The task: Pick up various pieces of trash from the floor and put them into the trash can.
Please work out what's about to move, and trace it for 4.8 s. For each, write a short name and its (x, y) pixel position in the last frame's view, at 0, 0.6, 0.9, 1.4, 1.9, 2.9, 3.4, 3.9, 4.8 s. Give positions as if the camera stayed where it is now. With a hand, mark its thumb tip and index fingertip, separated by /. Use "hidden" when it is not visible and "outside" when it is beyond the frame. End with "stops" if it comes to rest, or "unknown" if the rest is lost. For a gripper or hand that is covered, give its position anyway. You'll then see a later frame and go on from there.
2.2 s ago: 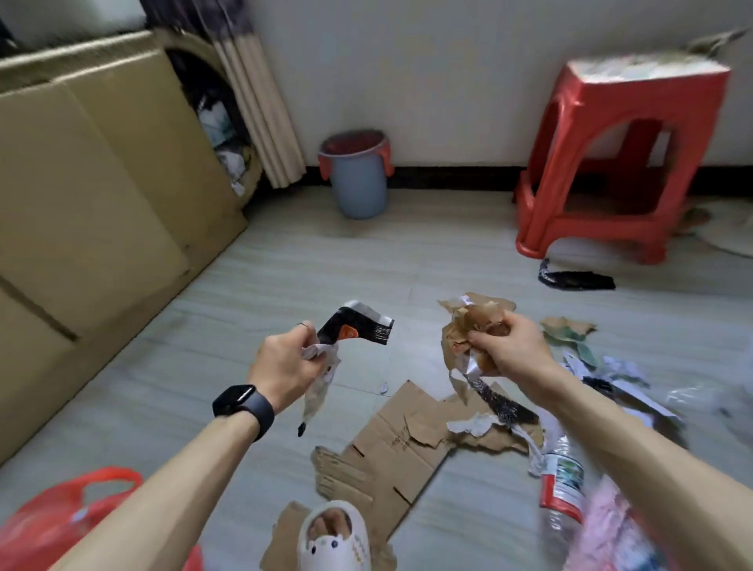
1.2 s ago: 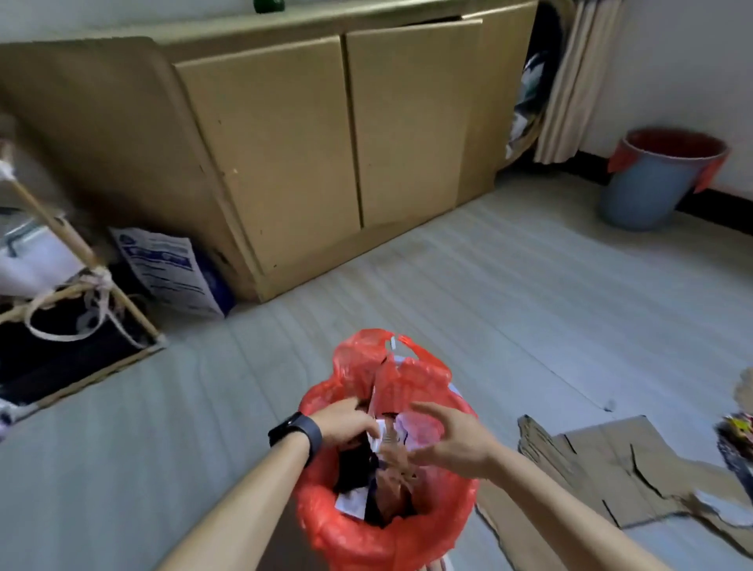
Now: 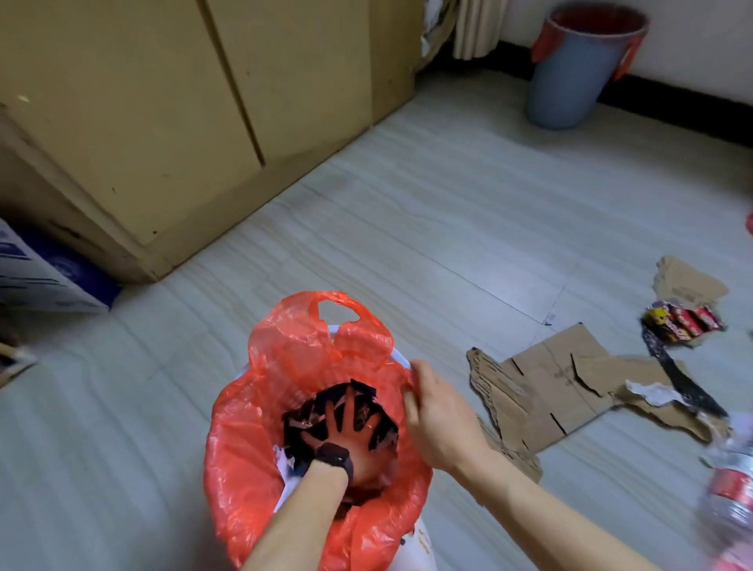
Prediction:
pink plastic bag: outside outside outside outside outside (699, 385) (705, 334) (616, 215) (232, 285)
silver foil wrapper: hidden outside outside outside outside outside outside outside (330, 417)
left hand: (397, 441)/(380, 404) (533, 407)/(527, 358) outside outside outside (698, 392)/(708, 386) (711, 335)/(715, 326) (561, 238)/(587, 232) (134, 347)/(132, 331)
right hand: (405, 388)/(405, 378) (674, 476)/(670, 420) outside outside outside outside outside outside (334, 446)/(336, 442)

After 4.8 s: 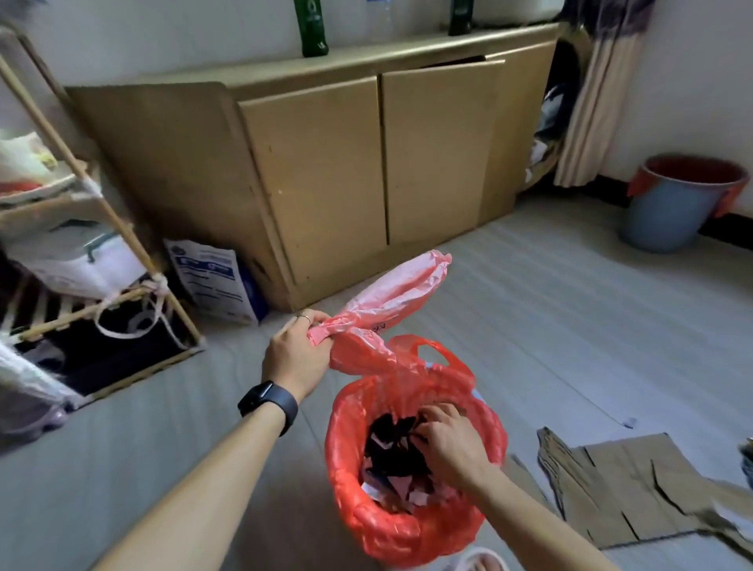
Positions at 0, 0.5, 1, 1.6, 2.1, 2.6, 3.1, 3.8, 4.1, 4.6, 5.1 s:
pink plastic bag: (379, 312) (424, 317) outside outside outside outside outside outside outside outside outside
silver foil wrapper: (406, 445) (403, 454) (422, 445) stops
left hand: (331, 330)/(333, 321) (375, 328)/(379, 322) (628, 342)/(640, 318) outside outside outside outside outside outside outside outside
right hand: (416, 451)/(417, 451) (401, 453)/(403, 439) outside outside outside outside outside outside outside outside outside

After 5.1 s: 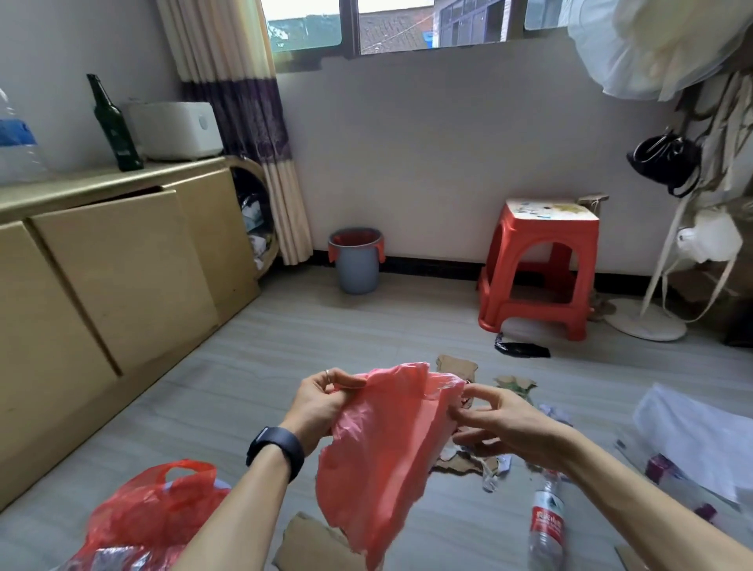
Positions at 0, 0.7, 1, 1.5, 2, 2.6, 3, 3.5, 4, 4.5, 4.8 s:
pink plastic bag: (386, 450) (405, 472) (393, 442) (413, 477) (411, 468) (411, 464) (415, 440) (411, 422) (384, 429) (272, 456) (220, 457)
left hand: (361, 392)/(363, 389) (364, 404)/(363, 404) (367, 400)/(368, 381) (337, 412)/(361, 398) (365, 398)/(360, 393) (348, 421)/(351, 405) (343, 411)/(345, 407) (371, 407)/(371, 379) (336, 439)/(351, 419) (211, 456)/(222, 439) (175, 517)/(188, 468)
right hand: (447, 415)/(439, 402) (441, 392)/(442, 390) (448, 395)/(444, 385) (467, 412)/(449, 403) (452, 408)/(438, 394) (449, 418)/(444, 402) (451, 414)/(441, 403) (448, 394)/(445, 383) (427, 416)/(430, 400) (317, 436)/(309, 407) (269, 446)/(261, 426)

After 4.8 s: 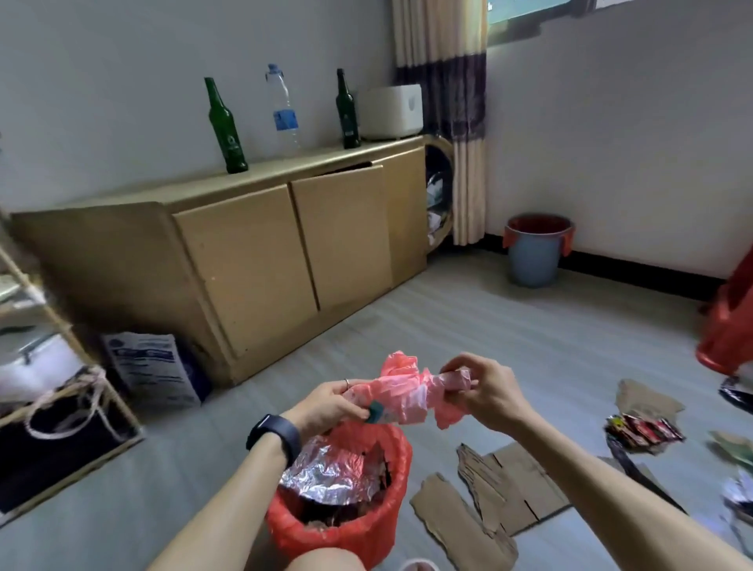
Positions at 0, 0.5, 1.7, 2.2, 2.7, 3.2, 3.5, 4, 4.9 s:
pink plastic bag: (408, 392) (340, 371) (358, 465) (355, 473) (322, 468) stops
silver foil wrapper: (332, 471) (332, 471) (356, 516) (372, 525) (317, 510) stops
small white paper scrap: hidden hidden hidden hidden hidden outside outside outside (461, 547)
left hand: (368, 425)/(379, 392) (363, 408)/(366, 405) (352, 535)/(380, 480) (361, 536)/(383, 485) (359, 469)/(366, 436) (599, 440)/(617, 405) outside outside (546, 416)/(550, 421)
right hand: (445, 400)/(442, 380) (378, 407)/(373, 395) (388, 447)/(383, 401) (390, 450)/(380, 404) (409, 448)/(417, 412) outside outside outside (749, 539)/(731, 547)

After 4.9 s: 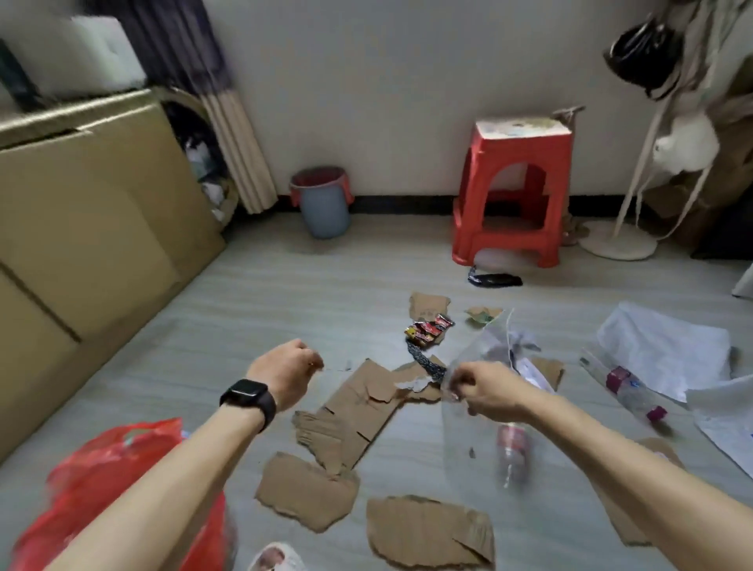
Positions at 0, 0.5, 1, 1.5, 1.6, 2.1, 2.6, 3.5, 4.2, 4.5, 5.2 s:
clear plastic bag: (485, 406) (318, 410) (355, 347) (386, 382) (385, 384) (376, 409) (378, 398) (359, 388) (360, 379) (355, 373) (362, 384)
small white paper scrap: (290, 515) (111, 513) hidden hidden hidden hidden hidden hidden hidden hidden hidden
left hand: (319, 360)/(326, 361) (98, 526)/(108, 509) (300, 364)/(304, 337) (334, 337)/(344, 344) (326, 327)/(340, 340) (288, 348)/(303, 339) (297, 348)/(295, 325) (273, 347)/(271, 328) (269, 329)/(271, 333) (267, 352)/(268, 338) (264, 353)/(266, 344)
right hand: (460, 384)/(451, 397) (271, 403)/(267, 414) (335, 339)/(324, 340) (430, 351)/(437, 338) (436, 347)/(442, 341) (435, 348)/(430, 340) (433, 339)/(435, 313) (415, 334)/(409, 319) (406, 329)/(411, 302) (409, 331)/(399, 324) (403, 331)/(393, 323)

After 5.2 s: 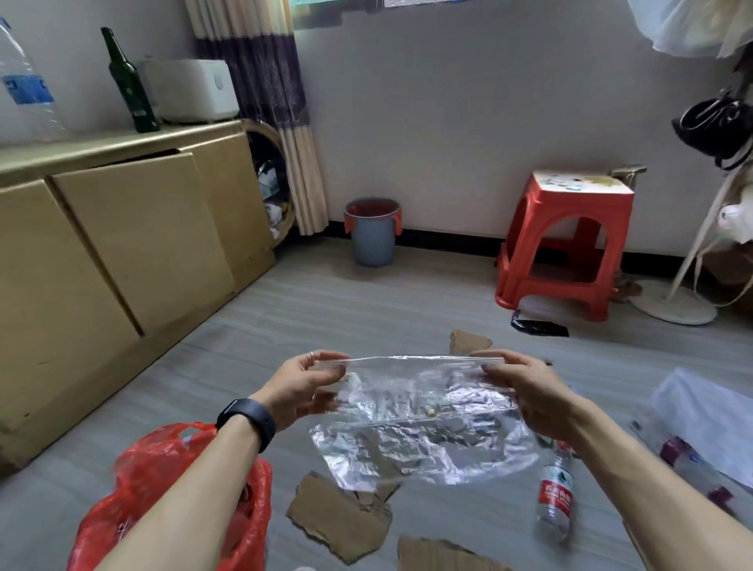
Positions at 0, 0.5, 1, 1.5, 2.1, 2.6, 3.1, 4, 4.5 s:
clear plastic bag: (421, 418) (421, 403) (411, 388) (403, 381) (356, 374) (220, 461) (221, 497) (271, 447) (271, 447)
trash can with red bag liner: (174, 506) (174, 506) (174, 506) (174, 506) (174, 506) (174, 506) (124, 541) (194, 506) (212, 469)
left hand: (349, 373)/(349, 365) (349, 383)/(355, 371) (338, 384)/(340, 374) (333, 380)/(336, 367) (290, 390)/(291, 376) (150, 525)/(155, 516) (128, 557)/(103, 524) (224, 522)/(187, 517) (403, 410)/(400, 374)
right hand: (481, 372)/(470, 362) (480, 392)/(470, 369) (478, 376)/(465, 368) (471, 373)/(464, 360) (418, 374)/(411, 361) (272, 426)/(273, 420) (227, 444)/(233, 449) (307, 450)/(327, 394) (527, 430)/(525, 399)

